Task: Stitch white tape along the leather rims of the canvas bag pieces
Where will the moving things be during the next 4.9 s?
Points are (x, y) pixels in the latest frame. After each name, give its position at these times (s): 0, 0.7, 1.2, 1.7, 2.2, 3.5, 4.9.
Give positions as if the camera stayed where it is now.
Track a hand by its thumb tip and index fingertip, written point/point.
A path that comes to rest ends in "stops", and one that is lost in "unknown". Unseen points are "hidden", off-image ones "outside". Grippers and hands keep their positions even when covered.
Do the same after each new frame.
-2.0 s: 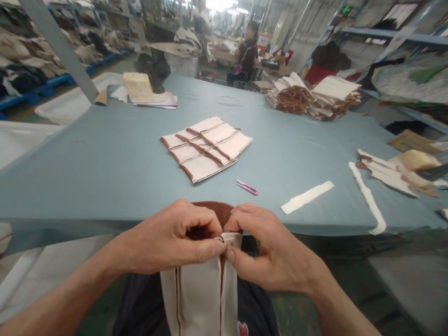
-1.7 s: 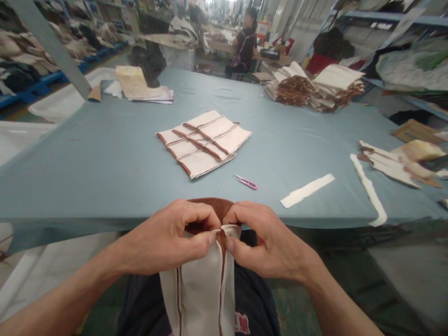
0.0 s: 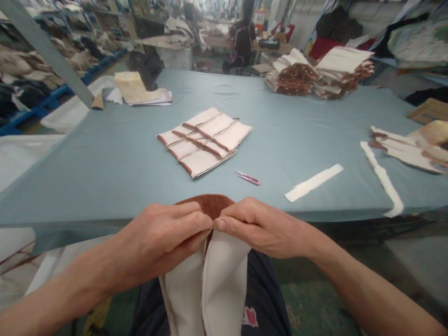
canvas bag piece with brown leather rim: (206, 274) (200, 279) (195, 285) (193, 281) (206, 270) (232, 256) (207, 245)
left hand: (204, 230)/(206, 242) (195, 237)/(200, 241) (192, 238)/(204, 237) (206, 240)/(186, 256) (215, 223)/(205, 239) (223, 187)/(212, 217) (210, 260)/(191, 284)
right hand: (209, 224)/(245, 236) (202, 235)/(234, 247) (199, 249)/(229, 254) (217, 240)/(221, 258) (223, 232)/(229, 245) (224, 202)/(231, 208) (211, 271)/(222, 269)

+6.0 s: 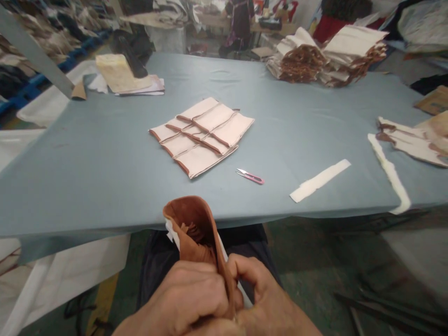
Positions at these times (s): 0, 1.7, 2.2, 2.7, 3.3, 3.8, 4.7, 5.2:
canvas bag piece with brown leather rim: (198, 245) hidden hidden (263, 241) (265, 227) (269, 225) (256, 242) (260, 242)
stack of white tape strips: (321, 180) (321, 180) (321, 180) (321, 180) (321, 180) (321, 180) (307, 181) (297, 184)

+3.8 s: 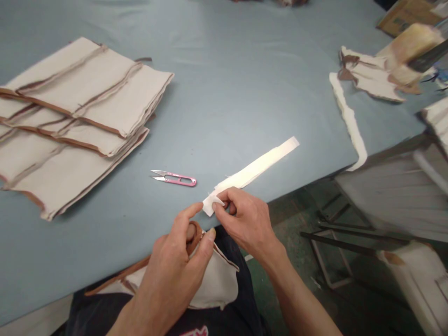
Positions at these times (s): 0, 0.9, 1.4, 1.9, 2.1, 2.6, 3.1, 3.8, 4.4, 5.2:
canvas bag piece with brown leather rim: (189, 278) (186, 290) (196, 282) (201, 272) (211, 260) (225, 241) (226, 230) (196, 249) outside outside
single white tape strip: (252, 172) (253, 173) (257, 166) (257, 163) (262, 159) (278, 143) (356, 95) hidden hidden outside
stack of white tape strips: (252, 173) (250, 172) (241, 178) (242, 177) (250, 170) (251, 167) (250, 168) (220, 198) stops
left hand: (207, 228)/(202, 208) (218, 224)/(214, 201) (214, 221)/(212, 200) (243, 209)/(236, 180) (244, 196)/(237, 175) (239, 197)/(235, 175) (239, 197)/(234, 174) (225, 209)/(228, 220) unknown
right hand: (217, 203)/(217, 206) (228, 192)/(231, 203) (294, 139)/(288, 151) (284, 146)/(281, 145) (292, 142)/(287, 142) (335, 101)/(330, 104) (390, 68)/(379, 72) unknown

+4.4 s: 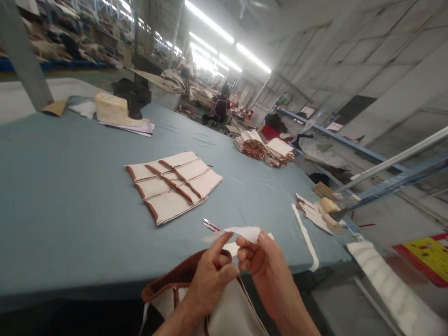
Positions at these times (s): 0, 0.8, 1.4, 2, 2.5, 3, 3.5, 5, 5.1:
canvas bag piece with brown leather rim: (206, 301) (212, 329) outside outside outside outside outside outside outside
single white tape strip: (239, 233) (227, 273) (197, 297) (191, 301) (170, 316) (164, 317) (158, 319) outside outside
left hand: (241, 259)/(236, 236) (225, 262)/(228, 272) (193, 291)/(200, 293) (193, 308)/outside (131, 325)/outside unknown
right hand: (257, 232)/(245, 238) (248, 283)/(239, 310) (223, 310)/(214, 334) (188, 301)/(184, 305) (172, 303)/(170, 319) unknown

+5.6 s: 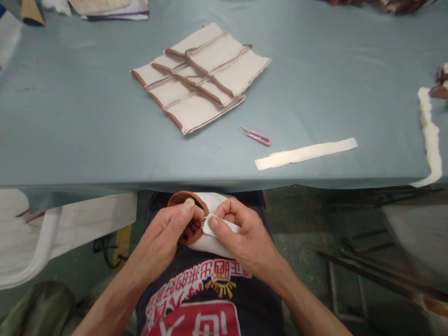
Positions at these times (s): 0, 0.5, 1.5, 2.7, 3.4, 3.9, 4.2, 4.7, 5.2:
canvas bag piece with brown leather rim: (206, 224) (206, 225) (200, 224) (207, 222) (200, 220) (182, 232) (181, 262) (183, 263) (193, 259)
single white tape strip: (221, 227) (218, 226) (212, 224) (214, 227) (203, 228) (189, 245) (182, 272) (189, 270) (197, 269)
left hand: (196, 202)/(203, 231) (207, 215)/(190, 238) (199, 209)/(186, 234) (196, 226)/(199, 231) (197, 214)/(196, 224) (165, 229)/(164, 240) (164, 240)/(155, 258) (172, 235)/(172, 249) (184, 244)/(178, 257)
right hand: (207, 219)/(216, 228) (204, 219)/(212, 227) (202, 217)/(209, 223) (201, 220)/(208, 224) (197, 217)/(199, 222) (202, 224)/(201, 237) (178, 228)/(138, 235) (169, 233)/(171, 238) (190, 234)/(194, 249)

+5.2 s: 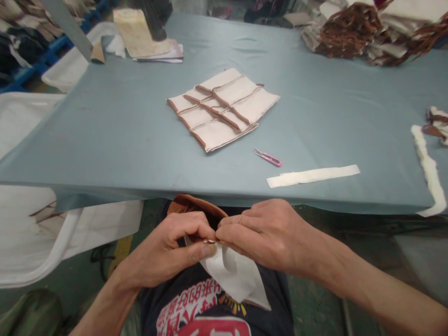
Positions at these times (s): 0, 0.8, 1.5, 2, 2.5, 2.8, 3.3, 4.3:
canvas bag piece with brown leather rim: (224, 257) (225, 258) (225, 250) (227, 256) (225, 247) (226, 251) (226, 247) (204, 273)
single white tape strip: (227, 265) (227, 260) (234, 247) (232, 254) (231, 253) (229, 254) (236, 264) (187, 272)
left hand: (214, 244)/(208, 256) (222, 241)/(209, 248) (229, 228)/(221, 236) (212, 226)/(215, 237) (212, 235)/(224, 239) (212, 235)/(225, 239) (230, 235)/(212, 258) (156, 258)/(149, 277)
right hand: (225, 233)/(224, 248) (234, 228)/(228, 236) (233, 217)/(229, 219) (226, 231)/(231, 233) (230, 232)/(236, 242) (219, 231)/(238, 240) (233, 239)/(238, 248) (177, 224)/(192, 228)

